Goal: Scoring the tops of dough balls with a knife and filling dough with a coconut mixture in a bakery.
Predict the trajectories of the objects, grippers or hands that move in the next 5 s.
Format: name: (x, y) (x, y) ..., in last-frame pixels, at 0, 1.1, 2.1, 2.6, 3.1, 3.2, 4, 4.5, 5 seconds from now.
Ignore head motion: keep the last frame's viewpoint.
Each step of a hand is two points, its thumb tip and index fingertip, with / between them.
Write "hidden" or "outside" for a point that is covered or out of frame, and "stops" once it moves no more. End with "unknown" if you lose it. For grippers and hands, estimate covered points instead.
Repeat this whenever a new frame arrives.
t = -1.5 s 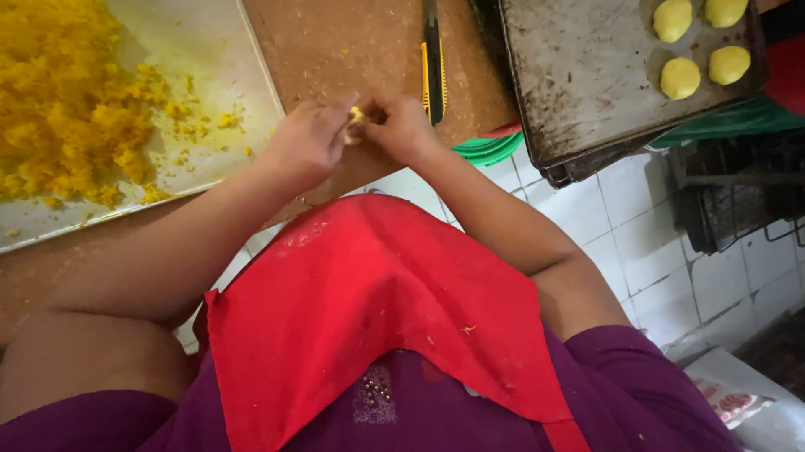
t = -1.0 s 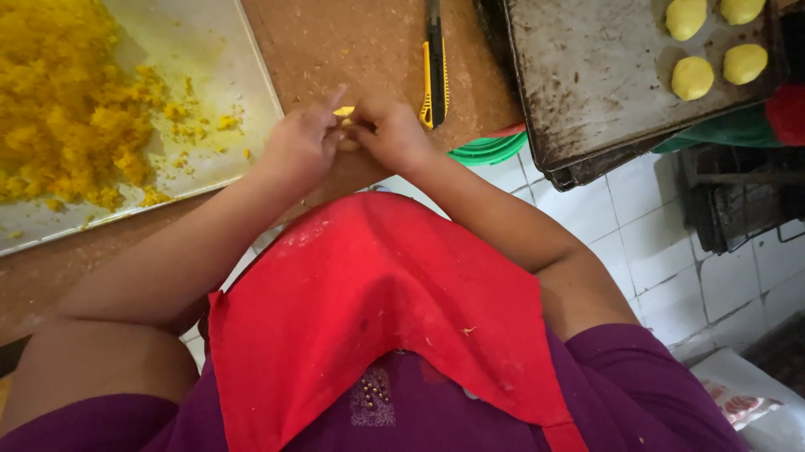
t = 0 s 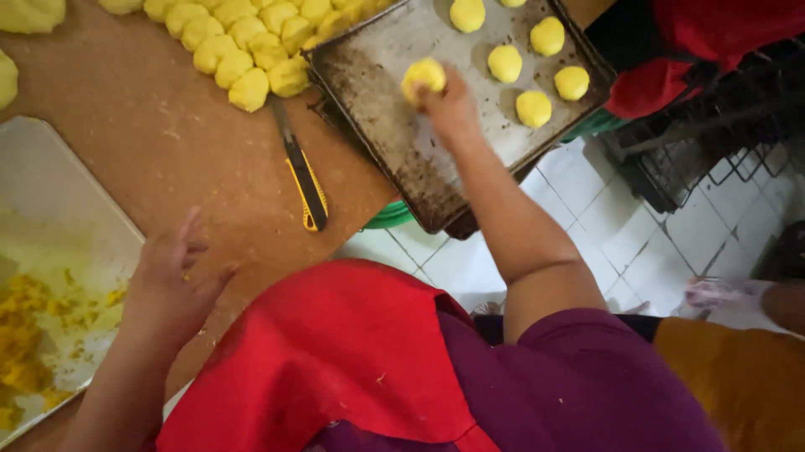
yellow dough ball: (424, 80) (420, 49) stops
yellow dough ball: hidden outside (271, 221) (149, 399) outside outside (65, 324) outside (26, 378)
left hand: (239, 269)/(201, 207) (114, 7)/outside (260, 206)/(241, 193) (113, 446)/(103, 419) outside outside (0, 374)/outside outside outside
right hand: (416, 86)/(423, 72) (448, 149)/(458, 127) (350, 276)/(355, 250) (116, 328)/(85, 307) (46, 336)/(26, 340) (48, 322)/(35, 323) (82, 374)/(20, 325) (54, 321)/(23, 291) outside

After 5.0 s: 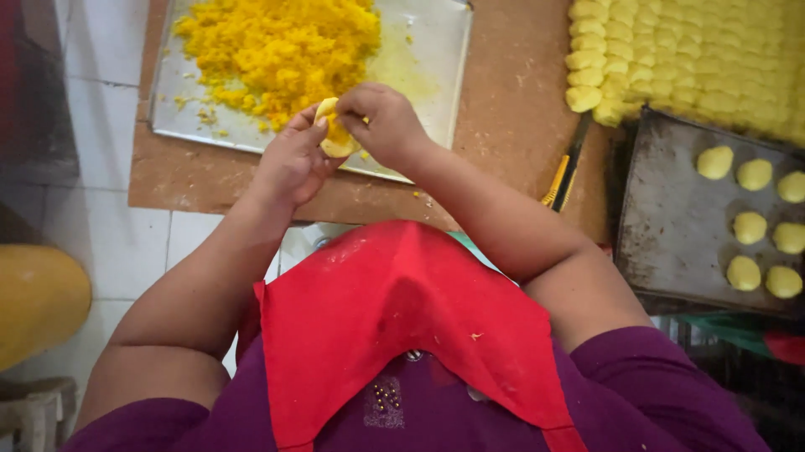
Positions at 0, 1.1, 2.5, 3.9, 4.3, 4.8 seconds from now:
yellow dough ball: (335, 128) (477, 197) (466, 204) (664, 159) stops
yellow dough ball: hidden hidden hidden outside (533, 114) (487, 178)
left hand: (326, 122)/(326, 107) (496, 197)/(497, 184) (494, 219)/(490, 196) outside (561, 105)/(561, 104) (544, 160)/(534, 131)
right hand: (348, 115)/(341, 108) (497, 219)/(515, 202) (525, 214)/(540, 198) (707, 202)/(730, 190) (692, 217)/(704, 208) (651, 251)/(662, 235)

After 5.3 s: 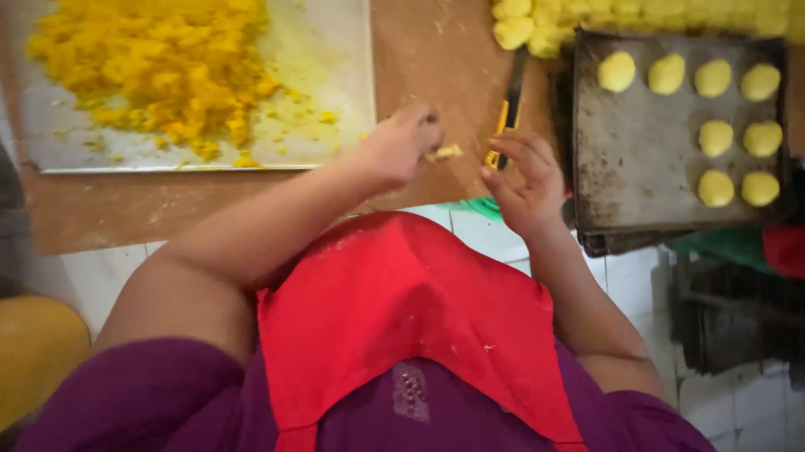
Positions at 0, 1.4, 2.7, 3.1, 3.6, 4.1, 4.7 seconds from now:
yellow dough ball: (443, 153) (246, 118) (440, 154) (443, 167) (439, 154) (455, 180) (674, 116)
left hand: (420, 151)/(424, 149) (218, 113)/(228, 97) (429, 151)/(435, 139) (423, 171)/(437, 168) (428, 166)/(451, 129) (446, 184)/(460, 160) (480, 122)/(484, 88)
right hand: (481, 166)/(490, 144) (272, 86)/(254, 60) (456, 176)/(453, 143) (446, 169)/(448, 170) (438, 164)/(439, 160) (453, 181)/(461, 150) (624, 133)/(655, 107)

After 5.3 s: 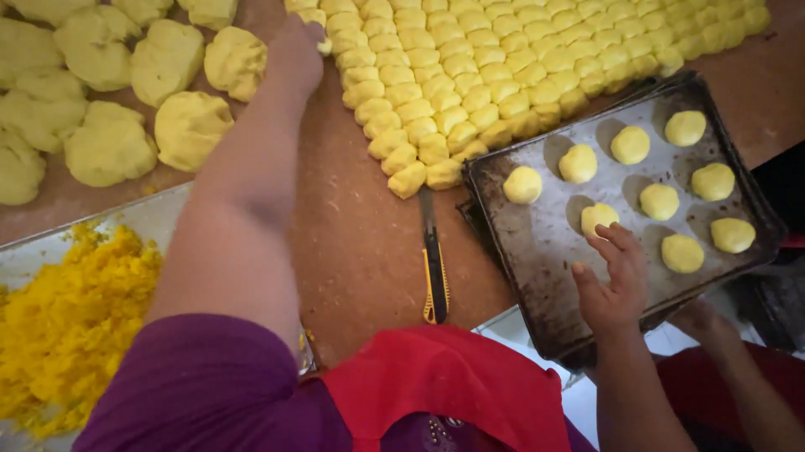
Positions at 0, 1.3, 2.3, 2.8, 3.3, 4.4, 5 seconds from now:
yellow dough ball: (320, 41) (327, 371) outside (170, 356) (210, 347) (359, 329) (355, 327)
left hand: (307, 54)/(319, 40) (318, 381)/(311, 373) outside (166, 343)/(176, 319) (209, 343)/(204, 320) (344, 334)/(355, 316) (352, 334)/(352, 304)
right hand: (579, 262)/(591, 240) (318, 369)/(321, 341) (195, 347)/(186, 346) (158, 382)/(136, 376) (213, 366)/(209, 344) (368, 334)/(371, 328) (370, 327)/(366, 313)

